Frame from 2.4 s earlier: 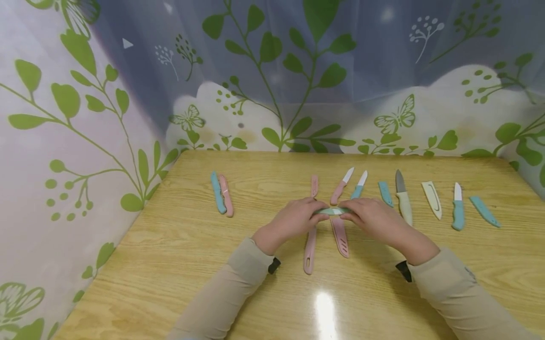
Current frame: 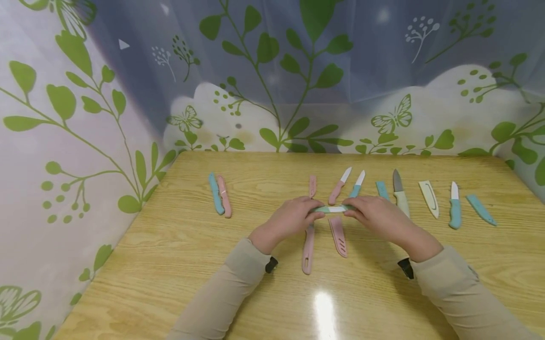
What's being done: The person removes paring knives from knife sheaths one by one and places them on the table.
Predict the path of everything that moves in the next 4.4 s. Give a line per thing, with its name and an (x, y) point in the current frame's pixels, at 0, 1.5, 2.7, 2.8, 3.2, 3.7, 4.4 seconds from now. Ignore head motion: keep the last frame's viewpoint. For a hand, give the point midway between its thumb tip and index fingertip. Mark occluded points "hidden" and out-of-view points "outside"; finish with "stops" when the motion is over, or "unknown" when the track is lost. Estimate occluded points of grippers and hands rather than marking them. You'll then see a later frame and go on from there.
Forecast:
green-handled paring knife: (326, 210) (325, 208) (324, 206) (324, 206) (322, 204) (330, 205) (348, 212)
green knife sheath: (350, 209) (355, 205) (361, 202) (364, 201) (371, 198) (374, 210) (378, 243)
left hand: (322, 210) (320, 209) (318, 209) (318, 209) (316, 208) (322, 215) (341, 219)
right hand: (340, 209) (345, 207) (352, 203) (354, 202) (360, 199) (363, 212) (372, 239)

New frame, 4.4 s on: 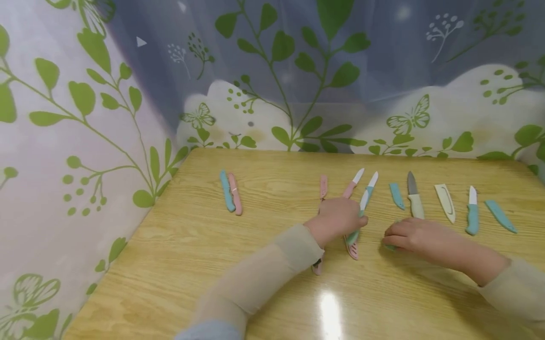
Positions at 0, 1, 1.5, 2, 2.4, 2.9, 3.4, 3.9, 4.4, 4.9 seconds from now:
green-handled paring knife: (361, 213) (369, 244) (369, 247) (370, 235) stops
green knife sheath: (391, 246) (396, 233) stops
pink-handled paring knife: (236, 197) (236, 197) (236, 197) (236, 197) (236, 197) (236, 194) (236, 191) (236, 190) (242, 186) (245, 187)
pink knife sheath: (232, 182) (232, 182) (232, 182) (232, 182) (232, 182) (232, 182) (233, 181) (234, 180) (243, 179) (247, 180)
blue knife in blue sheath: (227, 191) (227, 191) (227, 191) (227, 191) (227, 191) (227, 191) (224, 179) (227, 180) (230, 179) (231, 188)
left hand: (353, 221) (367, 236) (367, 234) unknown
right hand: (385, 242) (396, 249) stops

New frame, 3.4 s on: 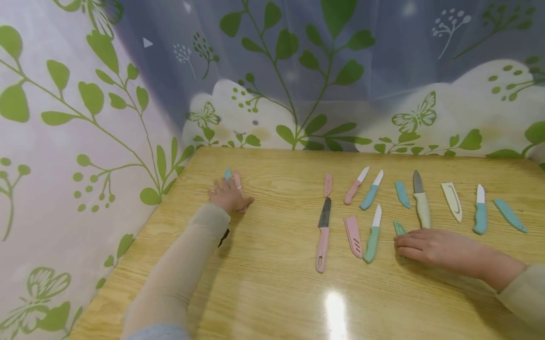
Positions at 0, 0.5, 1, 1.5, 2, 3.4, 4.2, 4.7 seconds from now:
pink-handled paring knife: (240, 189) (240, 188) (246, 184) (250, 185) (256, 185) (330, 188) (354, 209) (357, 212)
pink knife sheath: (238, 178) (238, 178) (248, 177) (251, 178) (264, 177) (349, 184) (368, 210) (369, 213)
blue knife in blue sheath: (228, 176) (231, 177) (234, 176) (234, 190) stops
left hand: (244, 186) (243, 189) (251, 190) (247, 197) (257, 187) (320, 193) (348, 208) (353, 209)
right hand: (400, 246) (401, 246) (400, 246) (401, 247) (401, 247) (371, 201) (362, 210) (363, 215)

